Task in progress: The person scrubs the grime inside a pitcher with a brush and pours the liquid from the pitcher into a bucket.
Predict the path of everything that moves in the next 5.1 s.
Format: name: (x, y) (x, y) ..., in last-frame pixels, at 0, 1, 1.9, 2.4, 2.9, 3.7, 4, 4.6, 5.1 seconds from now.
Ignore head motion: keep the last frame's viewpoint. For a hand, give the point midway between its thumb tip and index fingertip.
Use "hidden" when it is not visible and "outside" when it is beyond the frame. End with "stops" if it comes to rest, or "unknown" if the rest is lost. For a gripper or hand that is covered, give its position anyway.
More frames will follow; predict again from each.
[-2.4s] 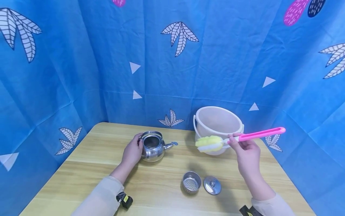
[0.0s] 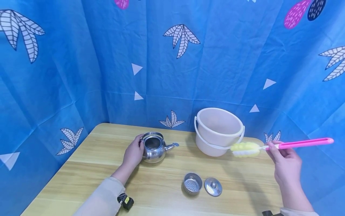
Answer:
pink-handled sponge brush: (280, 146) (279, 145) (265, 144) (258, 145) (252, 147) (245, 152) (244, 154) (241, 160) (240, 162)
right hand: (269, 141) (270, 141) (258, 143) (252, 144) (248, 146) (242, 154) (240, 156) (237, 163) (235, 164)

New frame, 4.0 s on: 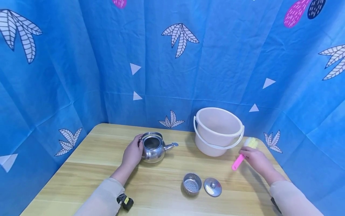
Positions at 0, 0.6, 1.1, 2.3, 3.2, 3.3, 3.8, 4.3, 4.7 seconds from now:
pink-handled sponge brush: (244, 154) (240, 160) stops
right hand: (240, 156) (236, 162) (235, 163) (235, 163) (238, 157) (237, 158) (227, 161) (213, 155) (207, 152)

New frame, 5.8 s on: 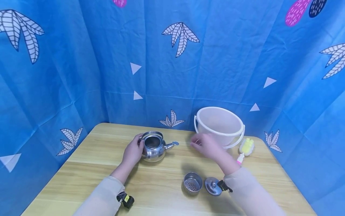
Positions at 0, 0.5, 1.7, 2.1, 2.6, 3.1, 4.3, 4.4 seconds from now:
right hand: (188, 145) (181, 142) (172, 145) (171, 147) (168, 148) (166, 149) stops

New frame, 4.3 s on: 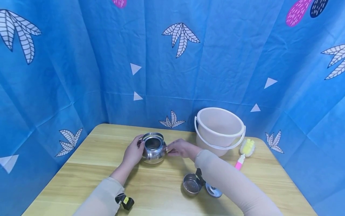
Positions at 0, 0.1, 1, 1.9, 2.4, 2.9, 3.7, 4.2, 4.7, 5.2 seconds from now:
stainless steel pitcher: (154, 149) (154, 149) (155, 149) (161, 147) (166, 142) (173, 135) (189, 121) (197, 113) (205, 106) (209, 106)
left hand: (140, 138) (140, 138) (142, 138) (147, 135) (153, 130) (161, 122) (178, 107) (185, 99) (193, 93) (198, 94)
right hand: (164, 150) (164, 150) (165, 150) (172, 148) (178, 144) (186, 137) (202, 123) (211, 115) (219, 107) (223, 106)

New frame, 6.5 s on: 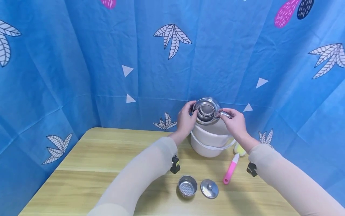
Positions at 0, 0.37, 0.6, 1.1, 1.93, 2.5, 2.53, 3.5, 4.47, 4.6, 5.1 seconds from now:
stainless steel pitcher: (207, 111) (208, 112) (208, 111) (209, 111) (211, 109) (211, 107) (211, 107) (212, 106) (213, 105) stops
right hand: (219, 112) (220, 114) (221, 114) (222, 115) (223, 114) (223, 112) (223, 112) (224, 112) (225, 110) stops

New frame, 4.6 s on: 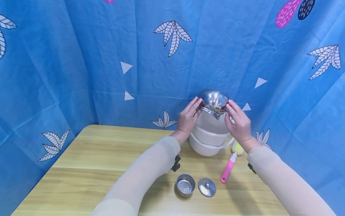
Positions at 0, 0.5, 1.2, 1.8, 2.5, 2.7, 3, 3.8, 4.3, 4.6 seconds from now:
stainless steel pitcher: (213, 104) (214, 102) (216, 101) (217, 99) (217, 98) (217, 98) (217, 98) (216, 101) (216, 103) (215, 104)

